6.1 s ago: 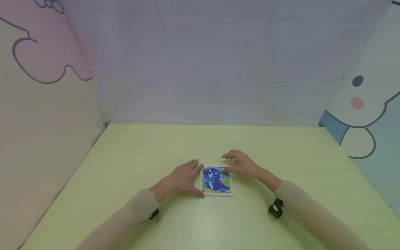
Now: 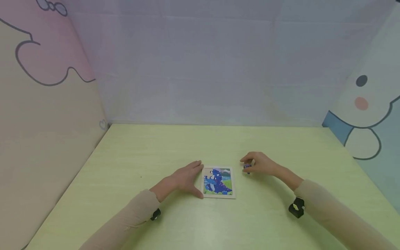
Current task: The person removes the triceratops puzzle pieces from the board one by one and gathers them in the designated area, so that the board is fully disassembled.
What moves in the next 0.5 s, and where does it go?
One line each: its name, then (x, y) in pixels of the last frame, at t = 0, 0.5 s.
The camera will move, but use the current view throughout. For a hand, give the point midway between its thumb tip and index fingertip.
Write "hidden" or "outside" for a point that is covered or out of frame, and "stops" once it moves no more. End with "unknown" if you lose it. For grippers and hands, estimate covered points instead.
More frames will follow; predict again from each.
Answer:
right hand: (241, 166) (225, 169)

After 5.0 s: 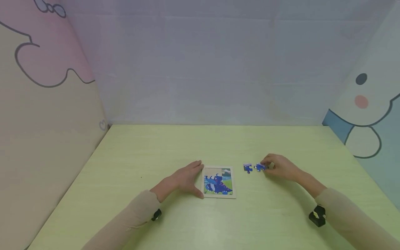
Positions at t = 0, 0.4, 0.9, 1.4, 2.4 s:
right hand: (262, 168) (262, 168) (262, 169) (259, 166) (225, 174)

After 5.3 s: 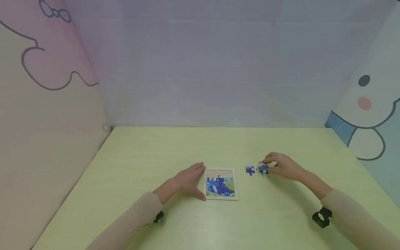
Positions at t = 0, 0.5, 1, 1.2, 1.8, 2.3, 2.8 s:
puzzle piece with mountain and cloud: (263, 168) (277, 169) stops
right hand: (264, 166) (279, 169) (278, 170) (278, 170) (278, 169) (257, 167) (229, 173)

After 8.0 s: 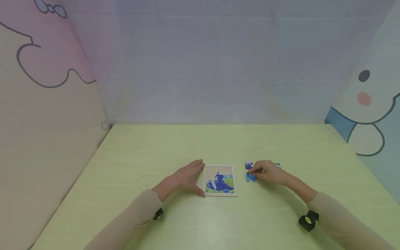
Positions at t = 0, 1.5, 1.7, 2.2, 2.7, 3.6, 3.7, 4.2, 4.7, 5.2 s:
dark blue puzzle piece: (219, 179) (219, 179) (219, 179) (219, 179) (220, 178) (218, 177) (218, 177) (219, 177) (221, 175) (242, 175)
right hand: (251, 175) (246, 174) (230, 174) (218, 178) (218, 178) (217, 177) (217, 177) (218, 176) (222, 174) (243, 171)

